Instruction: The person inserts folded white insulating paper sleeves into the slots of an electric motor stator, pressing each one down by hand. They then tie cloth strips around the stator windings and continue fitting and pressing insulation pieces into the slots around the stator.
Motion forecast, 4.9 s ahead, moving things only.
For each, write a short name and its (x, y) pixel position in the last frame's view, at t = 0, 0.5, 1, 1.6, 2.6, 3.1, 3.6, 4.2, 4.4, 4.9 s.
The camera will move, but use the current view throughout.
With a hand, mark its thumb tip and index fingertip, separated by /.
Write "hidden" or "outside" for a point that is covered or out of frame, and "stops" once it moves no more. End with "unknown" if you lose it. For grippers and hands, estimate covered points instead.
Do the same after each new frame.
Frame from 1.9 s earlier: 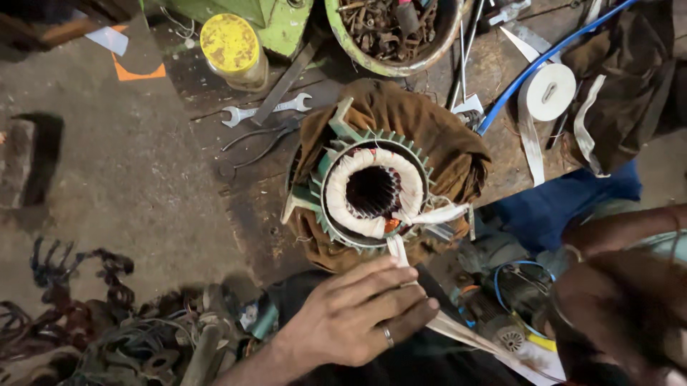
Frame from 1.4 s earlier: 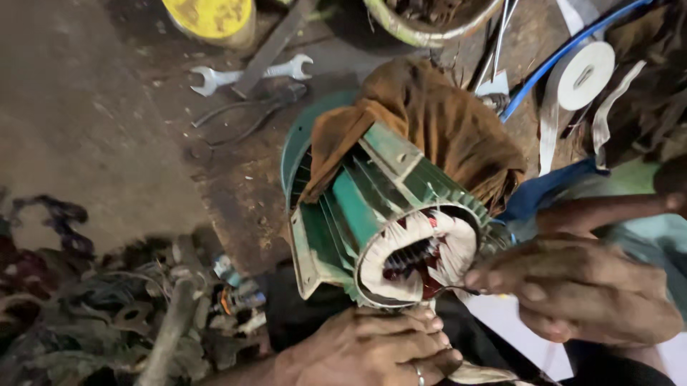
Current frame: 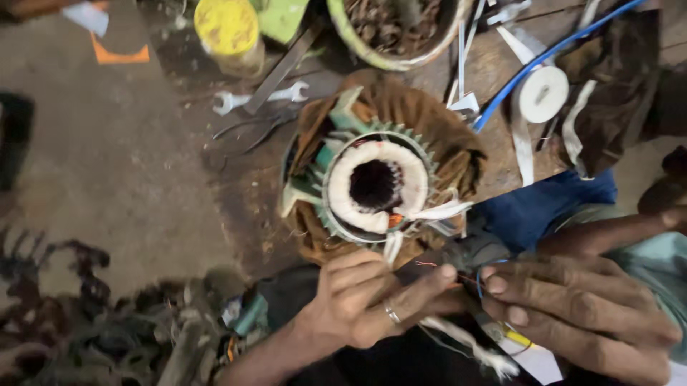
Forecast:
green electric motor stator: (374, 187) (377, 185) (373, 185) (377, 195) (353, 192) (374, 177) stops
white cloth strip: (451, 330) (456, 308) (425, 295) (449, 285) (397, 286) (371, 244) (382, 235) (373, 215) (372, 216) (371, 197)
thin copper wire needle: (445, 270) (468, 285) (454, 199) (436, 239) (408, 232) (396, 229) (392, 216) (387, 200) stops
left hand: (438, 301)/(436, 268) (436, 268)/(433, 259) (435, 346)/(406, 284) (403, 312)/(428, 298) (399, 311)/(348, 314) (357, 266)/(320, 285) (369, 255)/(335, 282) (362, 225)/(328, 247) (354, 232)/(322, 255) (358, 202)/(336, 225)
right hand: (529, 333)/(521, 308) (518, 344)/(525, 332) (496, 247)/(485, 229) (462, 247)/(447, 217) (402, 202)/(379, 194) (382, 202)/(379, 187) (390, 216)/(371, 193) (387, 197)/(366, 172) (424, 208)/(397, 182) (406, 255)/(411, 237)

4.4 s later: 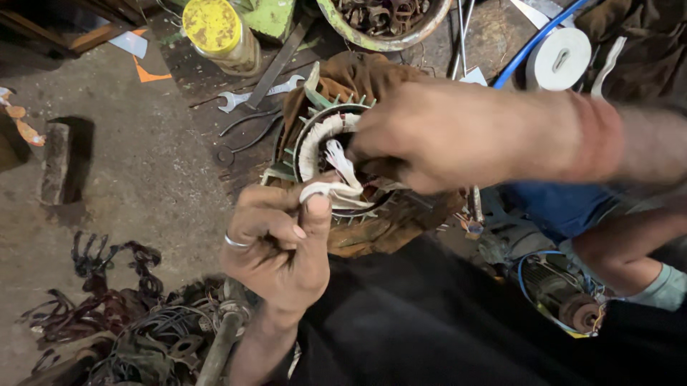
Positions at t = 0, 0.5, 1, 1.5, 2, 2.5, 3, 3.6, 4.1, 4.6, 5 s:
green electric motor stator: (337, 159) (337, 159) (337, 159) (337, 159) (337, 159) (337, 159) (337, 159) (337, 159) (337, 159) (329, 146) (327, 146)
white cloth strip: (338, 187) (338, 169) (352, 167) (349, 172) (367, 172) (367, 201) (365, 198) (366, 196) (348, 185) (332, 171) (330, 171)
thin copper wire needle: (371, 176) (368, 175) (390, 168) hidden hidden hidden hidden hidden hidden hidden hidden
left hand: (320, 202)/(290, 226) (325, 174)/(305, 198) (327, 183)/(296, 195) (335, 177)/(306, 169) (354, 183)/(330, 162) (370, 229)/(366, 215) (372, 226)/(368, 198) (371, 222)/(366, 210) (357, 211)/(351, 200) (358, 215)/(356, 200) (354, 231)/(353, 209)
right hand: (406, 180)/(375, 156) (390, 230)/(393, 211) (381, 223)/(398, 219) (448, 203)/(465, 182) (387, 211)/(390, 194) (400, 232)/(397, 214) (394, 218)/(398, 203) (393, 220)/(399, 204) (375, 191)/(379, 181) (373, 165)/(370, 155) (374, 184)/(352, 158)

